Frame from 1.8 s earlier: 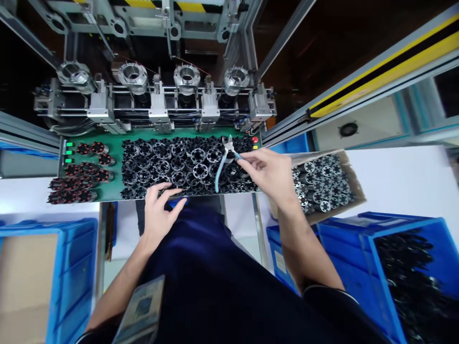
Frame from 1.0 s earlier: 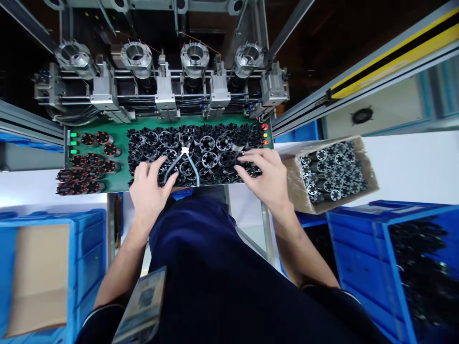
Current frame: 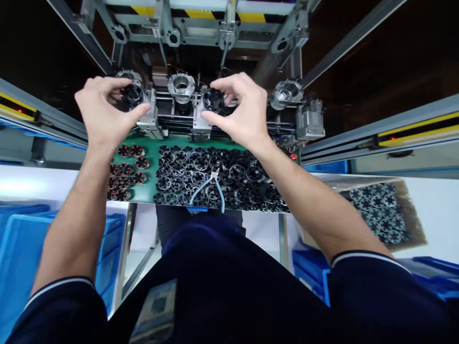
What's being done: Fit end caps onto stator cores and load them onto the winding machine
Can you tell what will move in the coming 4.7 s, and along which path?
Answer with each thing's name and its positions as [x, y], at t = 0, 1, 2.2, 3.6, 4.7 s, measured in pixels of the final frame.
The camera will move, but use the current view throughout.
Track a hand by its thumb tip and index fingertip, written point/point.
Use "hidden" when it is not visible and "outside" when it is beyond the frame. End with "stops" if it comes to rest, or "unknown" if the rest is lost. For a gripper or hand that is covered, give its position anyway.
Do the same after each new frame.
steel stator core with black end caps: [213, 100] [217, 205] [201, 109] [180, 80] hidden
steel stator core with black end caps: [133, 97] [163, 179] [146, 111] [110, 207] [117, 76]
left hand: [158, 115]/[129, 90] [164, 188]/[148, 164] [151, 120]/[143, 100] [111, 205]/[123, 200] [128, 212]/[147, 212]
right hand: [200, 119]/[209, 94] [221, 208]/[224, 163] [195, 113]/[206, 98] [180, 98]/[179, 76] [113, 96]/[107, 73]

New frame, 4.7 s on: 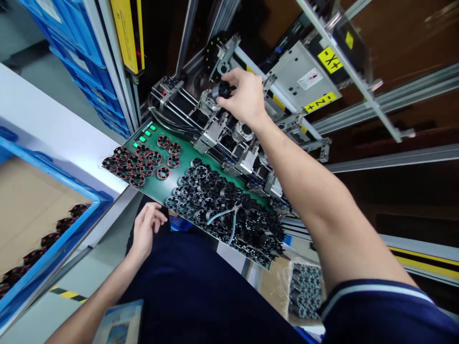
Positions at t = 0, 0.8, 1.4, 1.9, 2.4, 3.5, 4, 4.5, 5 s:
steel stator core with black end caps: [223, 91] [209, 101] [217, 92] stops
steel stator core with black end caps: hidden hidden hidden [260, 217] [303, 186] [349, 240] [340, 230] [312, 180] [291, 180]
steel stator core with black end caps: hidden hidden hidden [252, 212] [275, 161] [347, 229] [333, 227] [268, 155] [262, 157]
left hand: [157, 202]/[160, 208] [160, 209]/[159, 217] [196, 232]/[178, 241] [250, 218]/[253, 217] [279, 174]/[274, 155] [392, 255]/[335, 210] [371, 249]/[330, 218] [268, 169]/[267, 153] [265, 172]/[264, 153]
right hand: [210, 100]/[217, 83] [199, 115]/[211, 94] [272, 228]/[272, 214] [258, 222]/[261, 211] [302, 194]/[309, 184] [404, 274]/[360, 223] [382, 263]/[346, 216] [306, 185]/[312, 173] [291, 187]/[293, 177]

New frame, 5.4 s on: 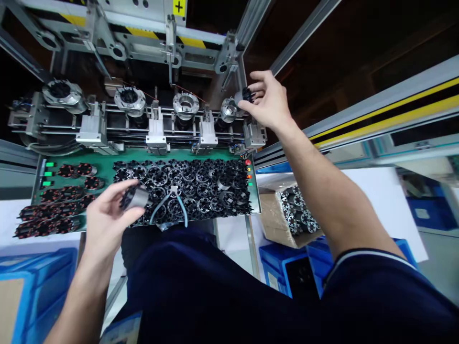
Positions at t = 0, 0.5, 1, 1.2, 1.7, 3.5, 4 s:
steel stator core with black end caps: [245, 97] [237, 100] [237, 100] [233, 106] stops
steel stator core with black end caps: [135, 199] [111, 225] [126, 211] [123, 230] [124, 273] [184, 99] [185, 102]
left hand: [149, 204]/[136, 181] [113, 224]/[108, 213] [122, 212]/[131, 200] [107, 236]/[138, 218] [117, 288]/[142, 244] [72, 113]/[54, 83] [130, 119]/[115, 82]
right hand: [231, 102]/[247, 77] [231, 114]/[230, 98] [227, 119]/[232, 99] [225, 133]/[229, 108] [166, 233]/[133, 195] [191, 130]/[181, 91] [240, 132]/[237, 100]

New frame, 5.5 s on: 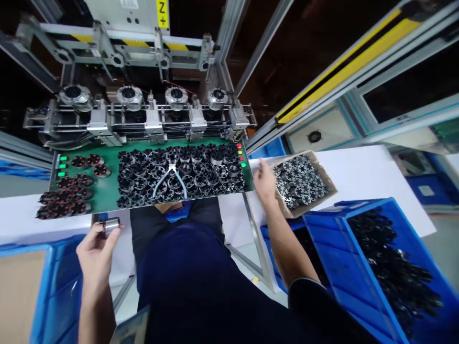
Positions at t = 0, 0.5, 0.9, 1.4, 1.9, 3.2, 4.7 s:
blue-handled cutting pliers: [172, 175] [175, 174] [174, 173] [192, 205] [188, 214] [174, 244] [182, 228]
copper-wound stator: [109, 226] [126, 231] [127, 236] [138, 236] [156, 228] [150, 232] [30, 278]
left hand: [121, 230]/[116, 234] [137, 227]/[128, 233] [139, 232]/[128, 239] [152, 233]/[140, 240] [166, 227]/[158, 229] [155, 243]/[159, 239] [42, 275]/[39, 277]
right hand: [257, 171]/[256, 160] [177, 175]/[180, 178] [178, 174]/[181, 177] [178, 225]/[183, 214] [158, 240]/[167, 237] [170, 253]/[164, 251] [180, 240]/[182, 233]

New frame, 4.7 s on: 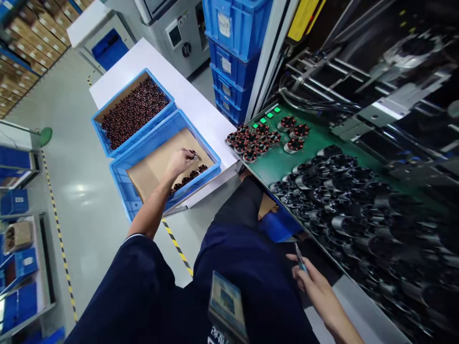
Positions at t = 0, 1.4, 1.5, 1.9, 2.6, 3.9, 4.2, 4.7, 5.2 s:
blue-handled cutting pliers: [300, 260] outside outside outside outside [307, 267] [296, 264] [290, 263] [299, 272]
copper-wound stator: hidden [392, 284] [408, 304] [374, 269] [379, 261] [203, 163] [185, 158] hidden hidden
left hand: [195, 160]/[193, 160] [394, 302]/[390, 289] [418, 326]/[427, 320] [370, 286]/[382, 286] [403, 279]/[368, 261] [212, 167]/[202, 166] [193, 161]/[188, 162] [223, 149]/[224, 141] [325, 153]/[301, 143]
right hand: [291, 266]/[286, 256] [398, 313]/[367, 281] outside/[427, 318] outside/[411, 339] [381, 340]/[382, 330] [302, 271]/[289, 258] [291, 267]/[280, 256] [287, 266]/[277, 258] [294, 276]/[286, 270]

